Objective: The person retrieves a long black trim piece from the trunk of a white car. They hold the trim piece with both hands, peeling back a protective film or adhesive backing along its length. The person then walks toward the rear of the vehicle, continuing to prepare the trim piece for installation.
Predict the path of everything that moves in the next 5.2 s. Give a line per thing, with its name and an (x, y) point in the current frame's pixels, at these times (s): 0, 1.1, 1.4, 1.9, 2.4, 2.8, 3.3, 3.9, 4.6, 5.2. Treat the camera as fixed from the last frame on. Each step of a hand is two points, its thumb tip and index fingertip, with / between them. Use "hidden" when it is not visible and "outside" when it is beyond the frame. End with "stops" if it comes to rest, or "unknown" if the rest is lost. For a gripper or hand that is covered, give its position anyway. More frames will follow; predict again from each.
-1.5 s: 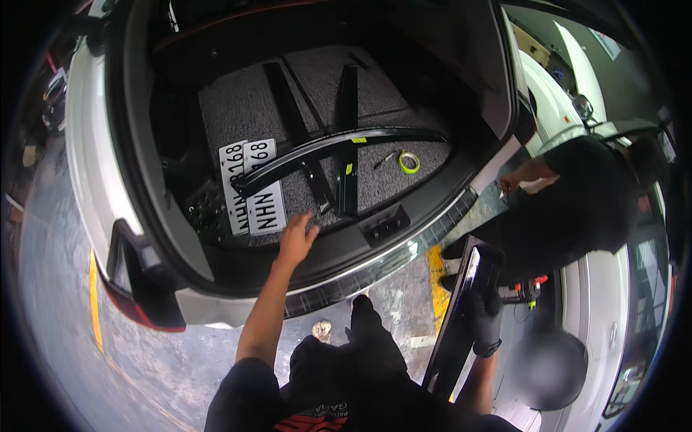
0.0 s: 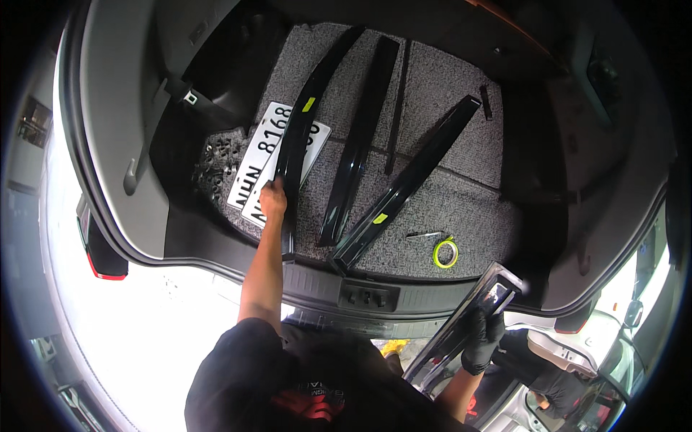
long black window visor trim: (452, 340) (447, 337) (450, 344) (445, 347) (432, 339) (373, 366) (283, 418) outside outside outside
short black visor with yellow tag: (360, 138) (345, 139) (341, 150) stops
short black visor with yellow tag: (412, 179) (412, 179) (419, 184) (381, 153) (377, 143) stops
left hand: (279, 178)/(276, 186) (333, 189)/(323, 171) (381, 226)/(377, 216) (360, 201)/(354, 195) (368, 201)/(361, 186) (378, 288)/(383, 259) (293, 364)/(290, 351) (301, 395)/(311, 394) outside (139, 423)/(143, 421)
right hand: (478, 311)/(481, 304) (479, 309)/(483, 299) (485, 320)/(484, 317) (474, 324)/(476, 319) (460, 312)/(466, 298) (399, 323)/(407, 309) (305, 394)/(319, 383) (297, 427)/(311, 420) outside outside

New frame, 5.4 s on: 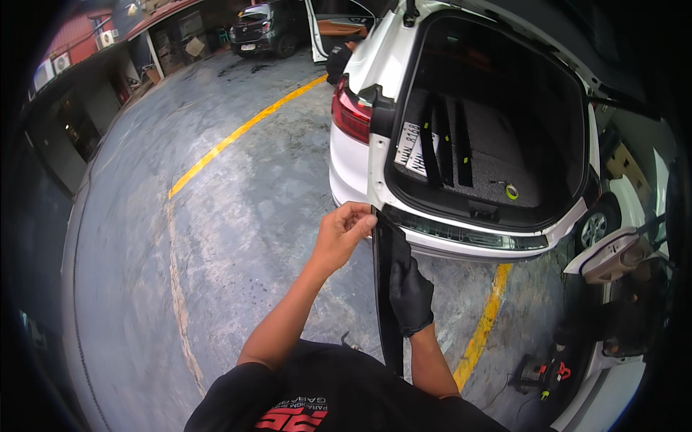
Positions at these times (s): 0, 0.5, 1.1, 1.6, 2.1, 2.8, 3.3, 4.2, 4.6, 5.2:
long black window visor trim: (388, 302) (287, 273) (212, 264) (200, 278) (200, 274) (216, 263) (229, 266) (218, 270) (225, 269) (221, 254)
left hand: (372, 216)/(371, 215) (280, 208)/(276, 205) (206, 214)/(208, 205) (197, 222)/(200, 218) (193, 215)/(201, 216) (207, 206)/(215, 206) (195, 202)/(200, 198) (218, 205)/(224, 202) (228, 206)/(227, 205) (226, 209)/(229, 208)
right hand: (395, 267)/(401, 258) (303, 238)/(303, 220) (236, 243)/(233, 225) (219, 251)/(216, 237) (220, 253)/(215, 233) (233, 240)/(235, 223) (249, 232)/(253, 219) (246, 238)/(247, 216) (251, 239)/(251, 223) (242, 227)/(243, 215)

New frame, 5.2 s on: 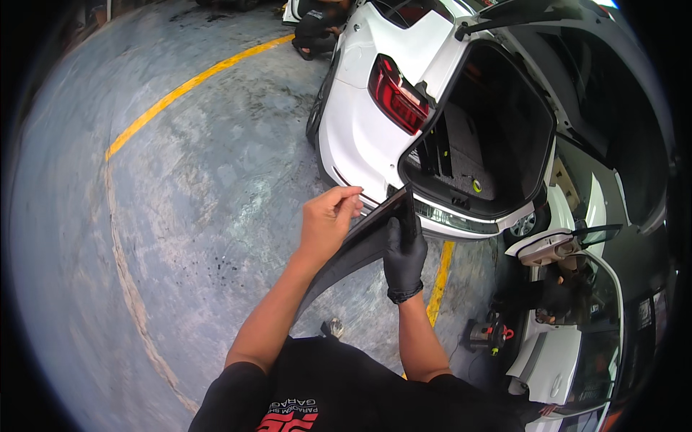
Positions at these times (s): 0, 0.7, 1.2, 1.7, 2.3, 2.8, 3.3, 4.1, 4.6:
long black window visor trim: (348, 255) (338, 277) (339, 279) (332, 289) (336, 293) (365, 299) (423, 312) (475, 405) outside
left hand: (362, 198)/(357, 195) (368, 196)/(366, 194) (368, 197)/(371, 198) (351, 205)/(353, 212) (363, 224)/(361, 228) (383, 249)/(378, 253) (342, 267)/(338, 267) (506, 385)/(485, 383) (489, 421)/(480, 415)
right hand: (394, 222)/(398, 209) (368, 230)/(375, 215) (365, 234)/(372, 218) (352, 244)/(356, 230) (361, 258)/(364, 247) (373, 279)/(382, 268) (448, 302)/(458, 291) (477, 391)/(487, 385) (475, 419)/(478, 415)

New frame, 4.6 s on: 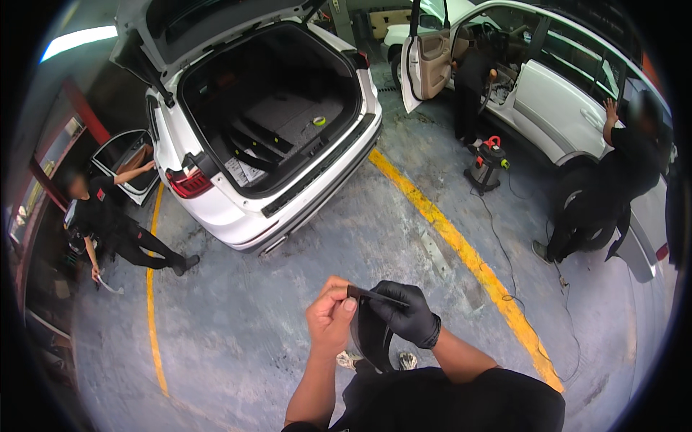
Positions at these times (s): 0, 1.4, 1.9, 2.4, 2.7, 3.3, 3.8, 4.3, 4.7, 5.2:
long black window visor trim: (372, 330) (359, 338) (355, 346) (351, 352) (347, 353) (334, 345) (287, 402) outside outside outside
left hand: (354, 302)/(355, 301) (342, 305)/(343, 287) (338, 310)/(340, 292) (337, 314)/(343, 301) (332, 327)/(333, 305) (310, 321)/(303, 314) (254, 385)/(249, 392) outside outside outside
right hand: (370, 305)/(369, 299) (356, 296)/(355, 291) (356, 300)/(355, 295) (350, 306)/(348, 302) (346, 305)/(345, 301) (324, 305)/(326, 301) (253, 356)/(253, 351) outside outside outside

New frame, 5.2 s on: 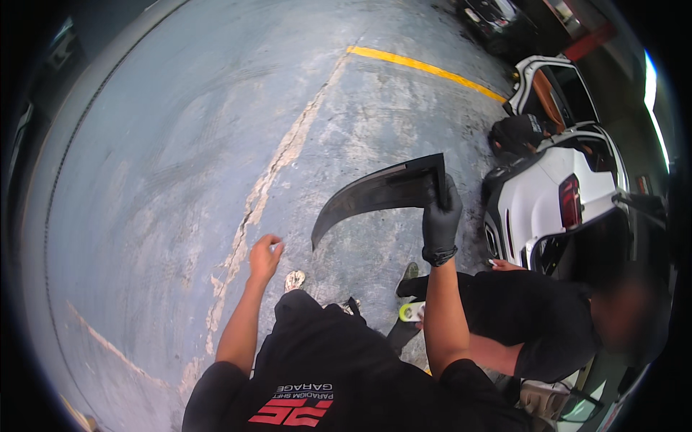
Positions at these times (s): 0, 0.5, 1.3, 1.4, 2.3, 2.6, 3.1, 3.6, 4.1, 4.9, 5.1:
long black window visor trim: (378, 190) (320, 221) (337, 266) (341, 286) (347, 295) (363, 299) (362, 296) (361, 297) (356, 290) (340, 291) (334, 294)
left hand: (282, 243)/(274, 243) (323, 224)/(328, 220) (372, 291)/(360, 274) (375, 296)/(362, 282) (375, 299)/(379, 297) (401, 306)/(392, 303) (402, 303)/(396, 300) (399, 299)/(403, 299) (348, 265)/(352, 261) (394, 302)/(386, 300) (388, 300)/(384, 299)
right hand: (427, 185)/(429, 172) (364, 250)/(372, 233) (380, 293)/(380, 295) (378, 299)/(381, 302) (396, 311)/(394, 311) (417, 308)/(414, 311) (422, 305)/(419, 307) (426, 304)/(422, 308) (434, 306)/(428, 314) (420, 312)/(414, 317) (421, 311)/(414, 319)

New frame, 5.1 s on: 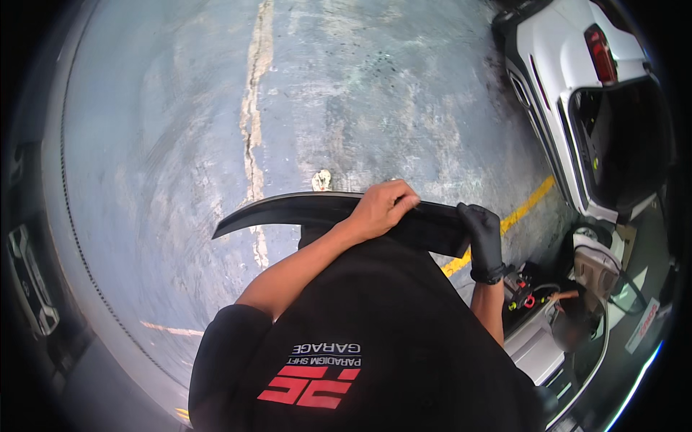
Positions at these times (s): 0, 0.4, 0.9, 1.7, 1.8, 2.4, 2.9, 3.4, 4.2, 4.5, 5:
long black window visor trim: (344, 210) (349, 201) (318, 197) (356, 194) (354, 194) (339, 201) (339, 206) (339, 208) (337, 207) (339, 200) (343, 198)
left hand: (413, 198)/(410, 197) (419, 203)/(410, 197) (419, 197)/(412, 196) (408, 196)/(403, 192) (407, 190)/(399, 190) (388, 186)/(383, 193) (385, 191)/(382, 194) (377, 189)/(373, 193) (374, 189)/(371, 195) (383, 184)/(387, 184) (374, 169)/(373, 171)
right hand: (460, 207)/(453, 218) (461, 207)/(454, 215) (463, 206)/(454, 213) (453, 201)/(445, 214) (451, 200)/(443, 211) (442, 198)/(432, 208) (438, 200)/(428, 211) (436, 199)/(426, 212) (434, 199)/(425, 210) (434, 196)/(424, 209) (446, 193)/(435, 206)

